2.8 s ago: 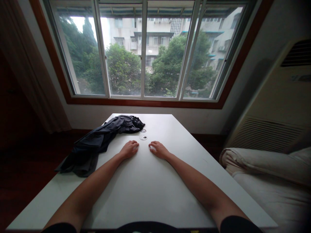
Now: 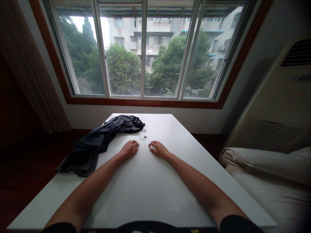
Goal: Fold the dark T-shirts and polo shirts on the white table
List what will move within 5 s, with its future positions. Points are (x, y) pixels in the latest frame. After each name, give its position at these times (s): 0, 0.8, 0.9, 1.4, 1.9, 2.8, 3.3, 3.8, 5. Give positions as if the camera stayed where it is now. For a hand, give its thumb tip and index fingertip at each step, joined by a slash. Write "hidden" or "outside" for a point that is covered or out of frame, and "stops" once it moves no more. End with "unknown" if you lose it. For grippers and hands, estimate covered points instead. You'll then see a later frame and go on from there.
dark gray polo shirt with white trim: (100, 137) (100, 137) (100, 137) (100, 137) (100, 137) (100, 137) (100, 137) (99, 137) (159, 156)
left hand: (137, 149)/(140, 146) (137, 149)/(140, 146) (137, 149)/(140, 146) (138, 149)/(140, 145) (138, 149)/(140, 145) (138, 149)/(140, 145) (138, 149)/(140, 145) (124, 132)/(125, 130) (148, 163)/(154, 162)

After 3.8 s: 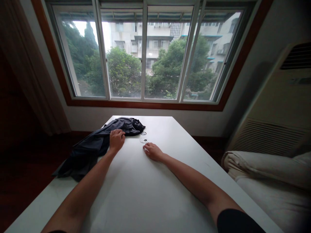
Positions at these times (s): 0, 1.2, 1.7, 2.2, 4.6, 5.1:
dark gray polo shirt with white trim: (99, 140) (162, 163) (172, 184) (154, 168) (150, 164) (148, 184)
left hand: (124, 135)/(125, 134) (150, 169)/(156, 168) (157, 157)/(156, 151) (129, 138)/(129, 139) (108, 83)/(101, 81) (134, 142)/(135, 138)

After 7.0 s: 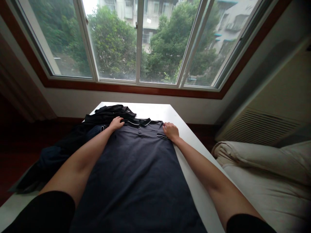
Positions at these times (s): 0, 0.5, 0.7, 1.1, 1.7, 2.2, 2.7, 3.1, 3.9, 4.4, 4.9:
dark gray polo shirt with white trim: (138, 168) (142, 172) (140, 157) (140, 171) (144, 174) (145, 178) (143, 177) (146, 186) (141, 177) (141, 178) (141, 175)
left hand: (124, 122)/(124, 120) (148, 143)/(150, 136) (170, 189)/(178, 173) (196, 230)/(202, 201) outside/(213, 217) outside/(215, 220) outside/(215, 223) (164, 162)/(165, 158) (103, 133)/(103, 129) (118, 125)/(124, 120) (132, 135)/(126, 130)
right hand: (164, 127)/(164, 126) (172, 130)/(172, 131) (171, 131)/(172, 132) (173, 132)/(173, 132) (181, 130)/(182, 133) (178, 128)/(179, 129) (161, 135)/(160, 131) (159, 138)/(159, 132) stops

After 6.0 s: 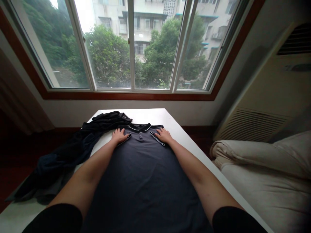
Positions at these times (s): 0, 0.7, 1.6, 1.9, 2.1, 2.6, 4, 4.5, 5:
dark gray polo shirt with white trim: (142, 173) (141, 181) (141, 177) (138, 176) (136, 176) (128, 174) (139, 178) (139, 178) (143, 171)
left hand: (129, 134)/(124, 129) (155, 166)/(158, 162) outside outside/(203, 229) outside/(185, 230) outside outside/(190, 225) (168, 202)/(170, 187) (127, 135)/(127, 134)
right hand: (155, 134)/(157, 130) (160, 131)/(160, 128) (154, 128)/(153, 129) (155, 124)/(154, 127) (154, 121)/(153, 124) (144, 118)/(145, 121) (146, 136)/(150, 131) (150, 133)/(149, 132) (97, 227)/(90, 211)

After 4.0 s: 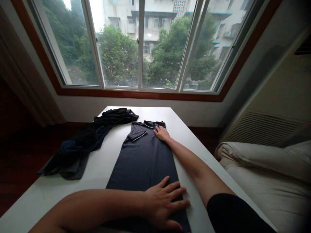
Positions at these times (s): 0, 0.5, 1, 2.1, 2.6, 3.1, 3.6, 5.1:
dark gray polo shirt with white trim: (147, 163) (147, 163) (150, 161) (156, 161) (163, 164) stops
left hand: outside/(192, 202) (173, 183)/(175, 173) (135, 129)/(135, 128) (139, 127)/(138, 126) unknown
right hand: (153, 131)/(156, 127) (157, 129)/(156, 128) (114, 196)/(107, 185) (147, 205)/(139, 198) (153, 217)/(143, 217) (161, 229)/(153, 225) (150, 213)/(142, 188) (164, 231)/(150, 204)

